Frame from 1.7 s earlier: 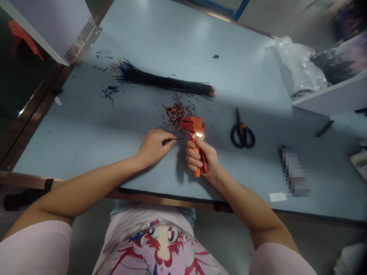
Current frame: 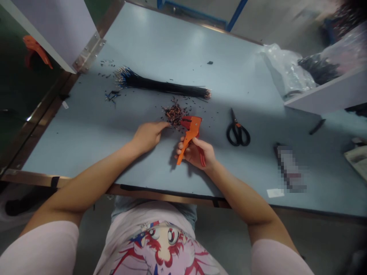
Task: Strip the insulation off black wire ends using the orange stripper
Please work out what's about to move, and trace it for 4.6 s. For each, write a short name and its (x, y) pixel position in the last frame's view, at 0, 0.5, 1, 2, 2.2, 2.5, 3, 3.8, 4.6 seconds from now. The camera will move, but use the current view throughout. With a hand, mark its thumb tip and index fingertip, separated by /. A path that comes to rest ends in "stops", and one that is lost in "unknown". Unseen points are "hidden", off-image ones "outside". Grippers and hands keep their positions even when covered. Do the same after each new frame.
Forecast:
orange wire stripper: (192, 132) (193, 133) (190, 136) (190, 140) (189, 140) (189, 140) (189, 140) (196, 132) (188, 141)
short black wire piece: (167, 125) (152, 111) (157, 120) (165, 127) (165, 127) (165, 127) (166, 127) (157, 121) (164, 129)
left hand: (160, 131)/(170, 126) (150, 113)/(154, 110) (160, 120)/(161, 120) (166, 126)/(165, 127) (166, 127)/(166, 128) (166, 127)/(166, 128) (168, 128)/(168, 129) (160, 121)/(160, 123) (168, 129)/(168, 131)
right hand: (191, 138)/(184, 140) (191, 140)/(184, 140) (184, 152)/(179, 148) (186, 152)/(180, 155) (185, 153)/(179, 155) (185, 153)/(179, 155) (184, 151)/(183, 158) (195, 137)/(190, 143) (186, 152)/(179, 156)

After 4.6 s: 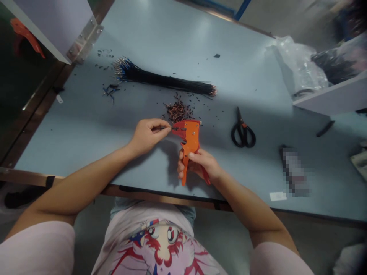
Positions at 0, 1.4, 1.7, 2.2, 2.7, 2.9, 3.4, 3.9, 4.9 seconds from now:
orange wire stripper: (192, 142) (197, 136) (193, 140) (191, 142) stops
short black wire piece: (166, 128) (159, 119) (166, 126) (168, 127) (165, 128) (166, 131) (167, 132) (166, 131) (166, 127)
left hand: (170, 128)/(170, 130) (162, 121)/(162, 121) (167, 126)/(167, 126) (170, 129)/(169, 129) (163, 130)/(165, 130) (165, 133)/(166, 133) (165, 134)/(166, 135) (165, 133)/(166, 134) (166, 129)/(168, 130)
right hand: (189, 154)/(181, 157) (197, 145)/(190, 146) (191, 155)/(183, 153) (189, 158)/(181, 157) (184, 158)/(181, 155) (183, 160)/(180, 156) (181, 163)/(179, 159) (182, 161)/(179, 157) (184, 164)/(179, 157)

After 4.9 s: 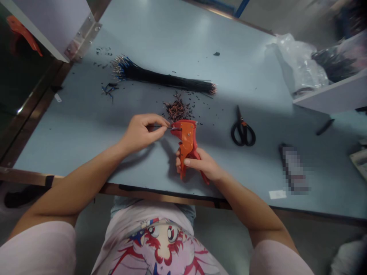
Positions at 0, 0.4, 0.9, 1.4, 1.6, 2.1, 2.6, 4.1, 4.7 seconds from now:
orange wire stripper: (188, 141) (187, 144) (181, 149) (204, 137) (175, 137) (154, 114) (148, 109) (154, 115) (117, 91)
short black wire piece: (165, 126) (153, 110) (153, 111) (161, 118) hidden hidden hidden hidden hidden
black-handled scissors: (242, 128) (242, 128) (242, 128) (242, 128) (242, 128) (242, 126) (212, 153) (219, 148) (173, 151)
left hand: (166, 128)/(167, 129) (154, 110)/(154, 112) (154, 111)/(154, 113) (168, 122)/(159, 126) (182, 142)/(177, 128) (162, 122)/(159, 110) (157, 115)/(154, 105) (159, 125)/(156, 115) (123, 86)/(117, 83)
right hand: (184, 163)/(179, 156) (192, 156)/(180, 157) (182, 161)/(175, 161) (180, 161)/(188, 140) (175, 164)/(185, 134) (239, 133)/(244, 134) (214, 158)/(207, 143) (227, 155)/(208, 142) (185, 158)/(175, 146)

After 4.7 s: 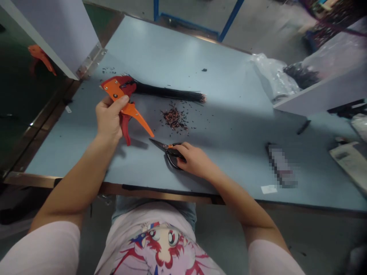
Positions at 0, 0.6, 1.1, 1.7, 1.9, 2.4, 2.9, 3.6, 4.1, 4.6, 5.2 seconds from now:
orange wire stripper: (123, 101) (122, 103) (127, 106) (148, 122) (154, 124) (188, 141) (193, 137) (200, 136) (206, 135) stops
short black wire piece: hidden hidden hidden hidden hidden (143, 110) (157, 120) (179, 150) stops
black-handled scissors: (171, 151) (243, 136) (209, 132) (227, 139) stops
left hand: (128, 97)/(123, 95) (127, 97)/(121, 95) (132, 100)/(125, 99) (152, 115)/(151, 113) (159, 122)/(156, 118) (143, 113)/(142, 116) (158, 120)/(155, 123) (174, 152)/(173, 154) (174, 146)/(173, 149) (177, 146)/(175, 149) (177, 147)/(176, 150)
right hand: (181, 157)/(172, 147) (242, 144)/(247, 139) (212, 138)/(215, 130) (190, 143)/(193, 131) (147, 156)/(166, 127) (192, 149)/(186, 139) (190, 150)/(182, 142) (186, 147)/(188, 141) (191, 145)/(195, 139) (188, 149)/(190, 140) (188, 148)/(191, 139)

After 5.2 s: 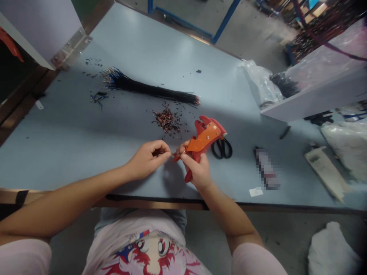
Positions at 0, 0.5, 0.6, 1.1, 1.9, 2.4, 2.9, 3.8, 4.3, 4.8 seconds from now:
orange wire stripper: (201, 141) (204, 142) (207, 142) (200, 135) (178, 148) (180, 146) (180, 147) stops
short black wire piece: (171, 154) (171, 155) (173, 156) (147, 115) (155, 129) (158, 133) (159, 134) (158, 134) (158, 136) (157, 137)
left hand: (171, 154)/(169, 157) (171, 154)/(169, 157) (172, 156)/(169, 159) (144, 117)/(143, 120) (155, 130)/(156, 130) (157, 134)/(159, 133) (159, 135)/(160, 135) (157, 134)/(159, 136) (158, 136)/(158, 137) (157, 138)/(157, 141)
right hand: (182, 155)/(186, 146) (182, 153)/(185, 149) (182, 152)/(187, 149) (193, 144)/(189, 134) (177, 162)/(164, 151) (181, 156)/(167, 153) (180, 158)/(171, 158) (179, 159)/(170, 159) stops

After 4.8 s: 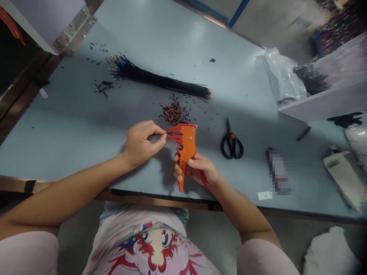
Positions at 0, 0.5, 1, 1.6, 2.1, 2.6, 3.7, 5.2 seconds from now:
orange wire stripper: (187, 147) (188, 147) (191, 148) (206, 134) (193, 140) (191, 142) (191, 151) (193, 151)
short black wire piece: (165, 134) (166, 133) (167, 134) (153, 115) (162, 123) (167, 130) (173, 147) (172, 150)
left hand: (164, 134)/(164, 137) (165, 135)/(165, 137) (166, 136)/(168, 137) (153, 116)/(153, 116) (162, 125)/(159, 125) (168, 132)/(166, 130) (179, 149)/(180, 148) (180, 152)/(181, 150)
right hand: (188, 161)/(176, 159) (188, 160)/(179, 160) (187, 160)/(187, 166) (207, 138)/(198, 143) (190, 156)/(179, 146) (193, 159)/(178, 149) (195, 164)/(181, 164) (193, 160)/(188, 169)

